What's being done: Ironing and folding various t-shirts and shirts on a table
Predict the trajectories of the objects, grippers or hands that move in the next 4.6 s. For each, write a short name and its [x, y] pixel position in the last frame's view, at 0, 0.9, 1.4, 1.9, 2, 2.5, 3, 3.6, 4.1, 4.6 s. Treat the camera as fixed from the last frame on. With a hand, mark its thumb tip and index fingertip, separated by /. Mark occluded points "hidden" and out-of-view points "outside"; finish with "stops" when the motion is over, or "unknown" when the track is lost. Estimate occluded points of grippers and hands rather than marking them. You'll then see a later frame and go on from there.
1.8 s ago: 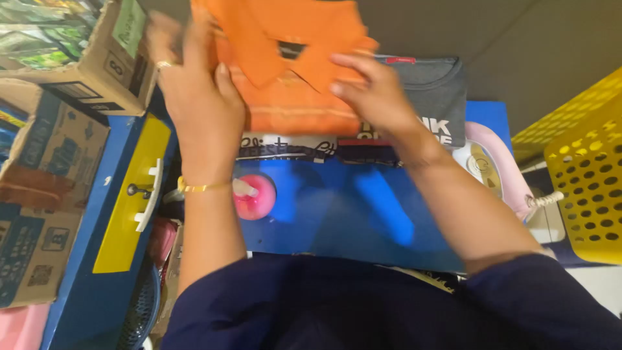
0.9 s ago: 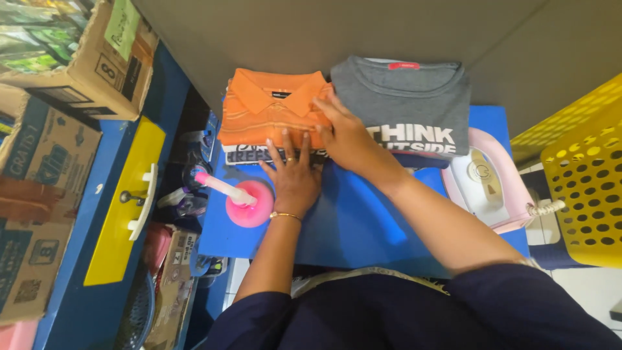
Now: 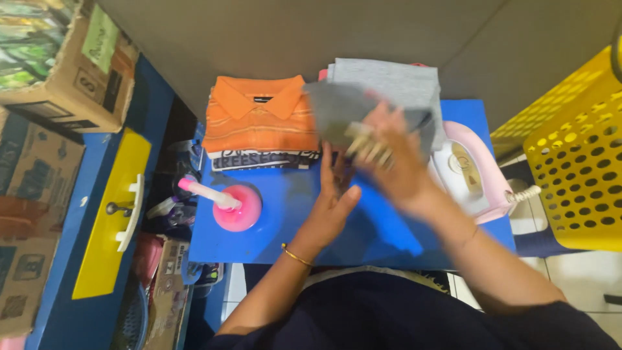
dark gray printed t-shirt: [369, 126] [391, 206] [325, 220] [355, 215] stops
left hand: [360, 185]/[324, 141] [329, 205]/[339, 180] [296, 182]/[316, 185] [306, 199]/[295, 180] [310, 210]/[280, 179] [340, 221]/[325, 190] [337, 217]/[322, 191] [304, 175]/[291, 169] [290, 165]/[287, 166] [308, 201]/[289, 173]
right hand: [356, 175]/[358, 128] [368, 223]/[371, 188] [327, 221]/[322, 184] [379, 214]/[381, 195] [373, 218]/[377, 196] [378, 219]/[385, 192] [350, 216]/[351, 190] [367, 214]/[370, 190] stops

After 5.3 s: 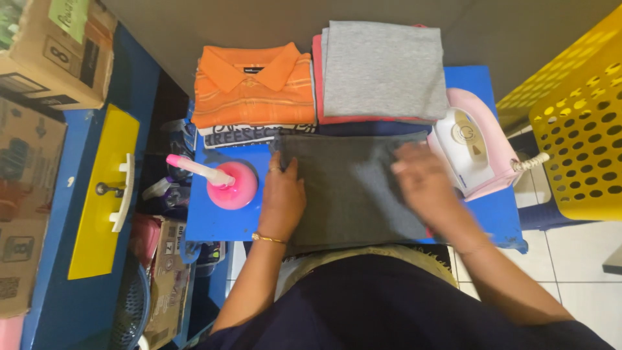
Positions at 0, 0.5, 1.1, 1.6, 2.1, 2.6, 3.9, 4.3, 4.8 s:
pink and white iron: [472, 145] [469, 148] [427, 174] [417, 173] [375, 167] [404, 192] [427, 174] [375, 204] [415, 178]
left hand: [299, 182]/[294, 162] [318, 172]/[298, 148] [315, 172]/[296, 149] [316, 174]/[296, 152] [311, 175]/[292, 153] [307, 169]/[293, 152] [309, 175]/[291, 153] [305, 172]/[290, 152] [313, 174]/[297, 150]
right hand: [395, 166]/[395, 165] [461, 125]/[472, 96] [416, 165]/[416, 136] [401, 160]/[394, 136] [359, 149]/[355, 128] [389, 183]/[383, 157] [417, 158]/[415, 133] [367, 207]/[357, 182] [395, 164]/[399, 140]

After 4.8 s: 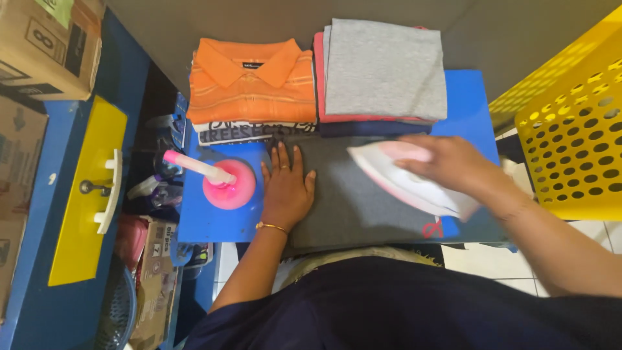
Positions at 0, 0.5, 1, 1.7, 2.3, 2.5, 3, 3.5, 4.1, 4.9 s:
dark gray printed t-shirt: [358, 192] [358, 192] [358, 192] [358, 192] [353, 195] [318, 191] [348, 195] [371, 190] [364, 183] [358, 188]
pink and white iron: [416, 179] [462, 181] [467, 142] [475, 142] stops
left hand: [312, 173]/[296, 148] [311, 173]/[295, 148] [310, 172]/[293, 147] [314, 175]/[296, 148] [359, 203]/[348, 174] [314, 218]/[313, 188] [329, 210]/[335, 185] [321, 187]/[326, 179] [313, 172]/[306, 170] [350, 190]/[330, 159]
right hand: [398, 164]/[401, 141] [450, 162]/[459, 140] [459, 102]/[475, 88] [387, 181]/[400, 158] [400, 190]/[414, 153] [306, 202]/[319, 145] [370, 184]/[371, 165] [411, 164]/[421, 147] [402, 142]/[403, 138] [358, 187]/[367, 156]

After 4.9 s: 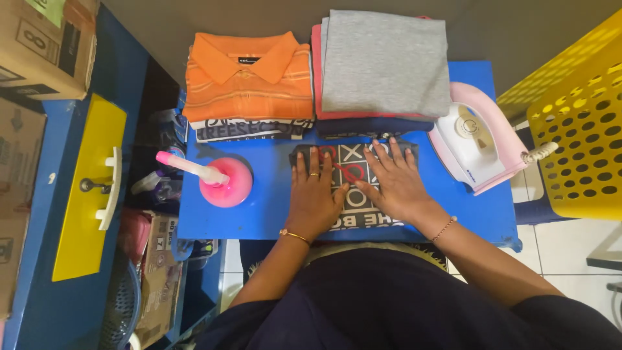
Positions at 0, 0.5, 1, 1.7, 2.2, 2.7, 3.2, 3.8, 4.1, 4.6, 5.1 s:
pink and white iron: [476, 138] [476, 138] [476, 138] [476, 138] [475, 153] [388, 183] [394, 184] [377, 183] [384, 180] [474, 193] [471, 148]
left hand: [347, 188]/[327, 156] [315, 156]/[304, 145] [302, 156]/[301, 143] [348, 186]/[333, 155] [319, 177]/[304, 153] [311, 179]/[303, 156] [303, 174]/[297, 152] [295, 172]/[276, 146] [300, 172]/[280, 146] [328, 182]/[312, 156] [324, 177]/[308, 150]
right hand: [356, 185]/[366, 152] [403, 149]/[404, 142] [396, 144]/[398, 132] [384, 167]/[393, 146] [460, 123]/[471, 96] [377, 167]/[373, 140] [383, 173]/[374, 144] [362, 175]/[351, 152] [370, 171]/[358, 143] [463, 164]/[470, 141] [463, 98]/[483, 82]

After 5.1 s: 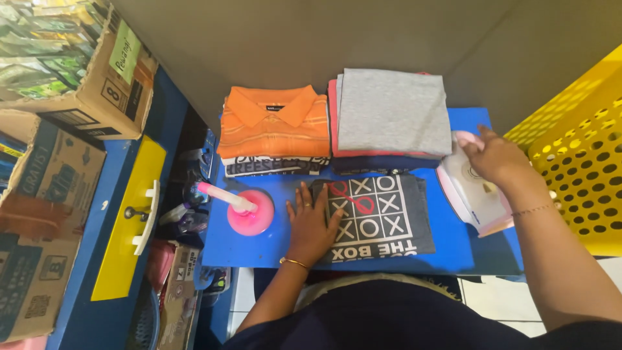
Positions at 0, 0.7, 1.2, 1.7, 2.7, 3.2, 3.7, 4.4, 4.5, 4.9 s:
dark gray printed t-shirt: [371, 217] [374, 216] [403, 197] [369, 210] stops
pink and white iron: [476, 185] [482, 183] [482, 183] [482, 183] [479, 182] [448, 216] [380, 220] [376, 195] [380, 199] [371, 192]
left hand: [341, 210]/[325, 186] [373, 240]/[365, 211] [314, 196]/[331, 188] [322, 220]/[312, 193] [322, 216]/[308, 195] [321, 216]/[303, 195] [312, 196]/[297, 173] [302, 180]/[300, 160] [304, 190]/[295, 163] [343, 231]/[336, 209]
right hand: [464, 140]/[482, 127] [408, 216]/[410, 199] [384, 206]/[397, 171] [365, 224]/[371, 198] [473, 157]/[486, 154] [457, 215]/[459, 186] [372, 219]/[366, 199] [363, 187]/[364, 174] [364, 191]/[363, 179] [360, 177]/[358, 164]

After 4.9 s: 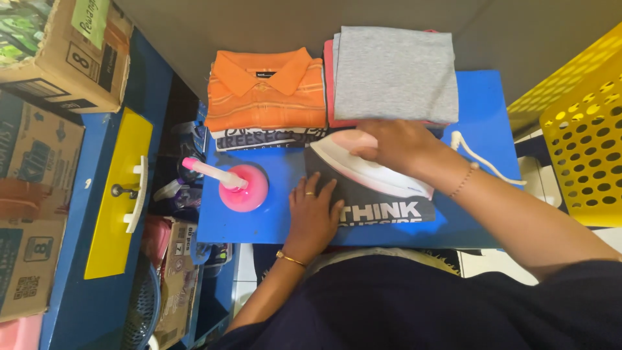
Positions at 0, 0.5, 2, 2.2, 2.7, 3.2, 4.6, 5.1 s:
dark gray printed t-shirt: [367, 185] [367, 185] [364, 168] [281, 43] [267, 77] [259, 75] stops
pink and white iron: [369, 165] [456, 178] [489, 145] stops
light gray folded garment: [396, 75] [396, 75] [396, 75] [396, 75] [396, 75] [396, 75] [396, 75] [342, 146]
left hand: [341, 205]/[334, 183] [341, 204]/[333, 183] [302, 171]/[303, 146] [193, 71]/[175, 38] [316, 155]/[305, 118] [315, 165]/[302, 134] [353, 192]/[342, 152] [351, 168]/[340, 144]
right hand: [358, 149]/[356, 134] [445, 164]/[453, 142] [408, 180]/[397, 156] [355, 79]/[358, 48] [303, 98]/[304, 82] [277, 109]/[259, 80] [374, 122]/[373, 89] [346, 190]/[341, 165]

